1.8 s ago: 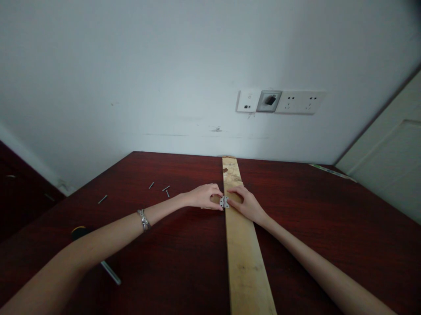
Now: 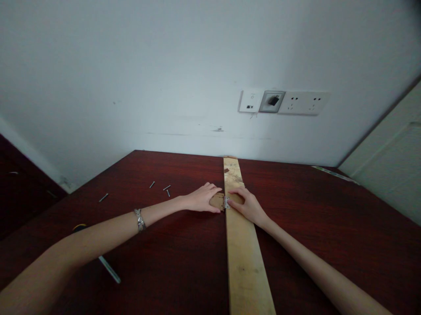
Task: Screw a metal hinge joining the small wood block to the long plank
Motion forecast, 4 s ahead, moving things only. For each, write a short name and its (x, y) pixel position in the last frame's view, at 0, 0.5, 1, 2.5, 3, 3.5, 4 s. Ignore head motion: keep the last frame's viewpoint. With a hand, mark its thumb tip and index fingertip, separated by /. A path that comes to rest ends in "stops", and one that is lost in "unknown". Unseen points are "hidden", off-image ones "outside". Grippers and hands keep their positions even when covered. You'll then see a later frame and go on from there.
right hand: (229, 200)/(229, 194) (229, 200)/(229, 194) (229, 200)/(229, 194) (232, 196)/(229, 195) (230, 202)/(229, 194) (230, 209)/(228, 198) (230, 208)/(228, 198)

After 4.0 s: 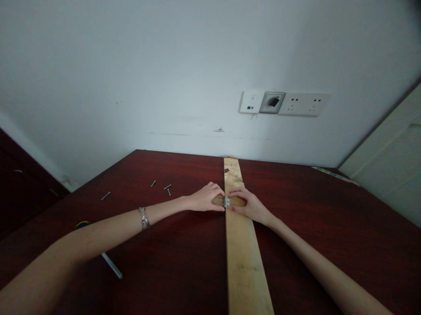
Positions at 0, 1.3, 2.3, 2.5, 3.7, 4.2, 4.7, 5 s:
silver screw: (105, 195) (105, 195) (105, 195) (105, 195) (105, 195) (103, 198) (140, 172) (163, 157)
left hand: (224, 212)/(225, 199) (224, 211)/(224, 200) (224, 212)/(224, 200) (224, 212)/(224, 199) (138, 176)/(137, 174) (115, 191)/(113, 190) (122, 187)/(117, 189) (161, 158)/(162, 160)
right hand: (230, 207)/(228, 198) (230, 207)/(226, 198) (230, 207)/(227, 198) (230, 207)/(227, 197) (236, 193)/(233, 191) (234, 197)/(231, 196) (234, 197)/(230, 195) (237, 190)/(233, 189)

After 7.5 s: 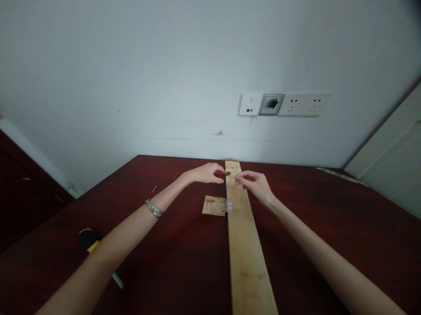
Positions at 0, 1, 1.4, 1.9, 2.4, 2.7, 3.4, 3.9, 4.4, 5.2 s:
silver screw: (236, 179) (230, 202) (230, 202) (229, 202) (230, 203) (230, 203) (230, 203) hidden hidden hidden
silver screw: (155, 189) (155, 189) (155, 189) (155, 189) (155, 189) (155, 189) (167, 180) (236, 161) (240, 169) (235, 185)
left hand: (223, 183)/(227, 177) (208, 186)/(213, 185) (210, 186)/(215, 185) (207, 185)/(213, 183) (165, 180)/(166, 180) (153, 190)/(151, 190) (166, 183)/(166, 184) (237, 166)/(235, 166) (240, 173)/(239, 172) (226, 172)/(228, 168)
right hand: (236, 178)/(236, 180) (233, 198)/(232, 199) (232, 200)/(232, 202) (232, 202)/(232, 202) (237, 199)/(234, 197) (238, 199)/(235, 198) (237, 198)/(235, 199) (250, 172)/(247, 169) (245, 170)/(241, 170) (235, 185)/(236, 186)

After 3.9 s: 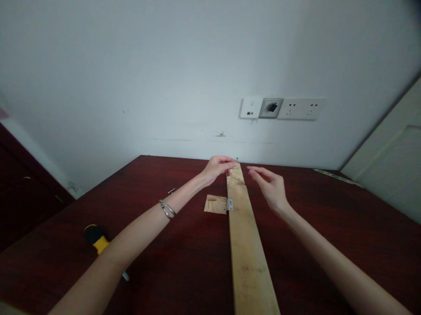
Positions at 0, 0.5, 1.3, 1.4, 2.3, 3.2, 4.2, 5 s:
silver screw: (237, 161) (241, 168) (235, 184) (234, 193) (231, 206) stops
left hand: (238, 165)/(236, 165) (241, 172)/(240, 172) (227, 172)/(229, 168) (222, 169)/(223, 167) (215, 172)/(217, 170) (212, 153)/(215, 150) (185, 161)/(188, 159) (165, 191)/(167, 191)
right hand: (250, 171)/(247, 169) (245, 169)/(242, 169) (236, 184)/(237, 185) (236, 193)/(236, 194) (232, 207)/(231, 208) (238, 204)/(236, 203) (232, 208)/(232, 209) (245, 196)/(243, 199)

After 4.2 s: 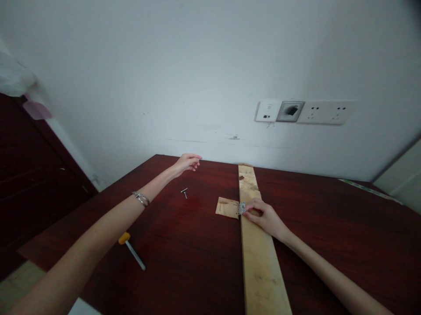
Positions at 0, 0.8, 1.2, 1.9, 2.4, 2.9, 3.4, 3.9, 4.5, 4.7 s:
silver screw: (184, 190) (184, 190) (186, 190) (221, 159) (244, 158) (245, 163) (247, 167) (249, 184) (249, 193) (247, 193)
left hand: (199, 162)/(202, 160) (178, 189)/(180, 189) (182, 192)/(182, 192) (221, 163)/(220, 165) (245, 161)/(243, 162) (247, 165)/(244, 167) (245, 168)/(246, 168) (231, 205)/(235, 192) (230, 223)/(231, 200) (231, 222)/(232, 201)
right hand: (245, 212)/(244, 213) (260, 202)/(257, 205) (259, 203)/(256, 206) (257, 177)/(253, 177) (256, 158)/(252, 157) (248, 165)/(244, 164) (248, 166)/(247, 169) (250, 185)/(249, 182) (249, 193)/(248, 194) (248, 192)/(247, 192)

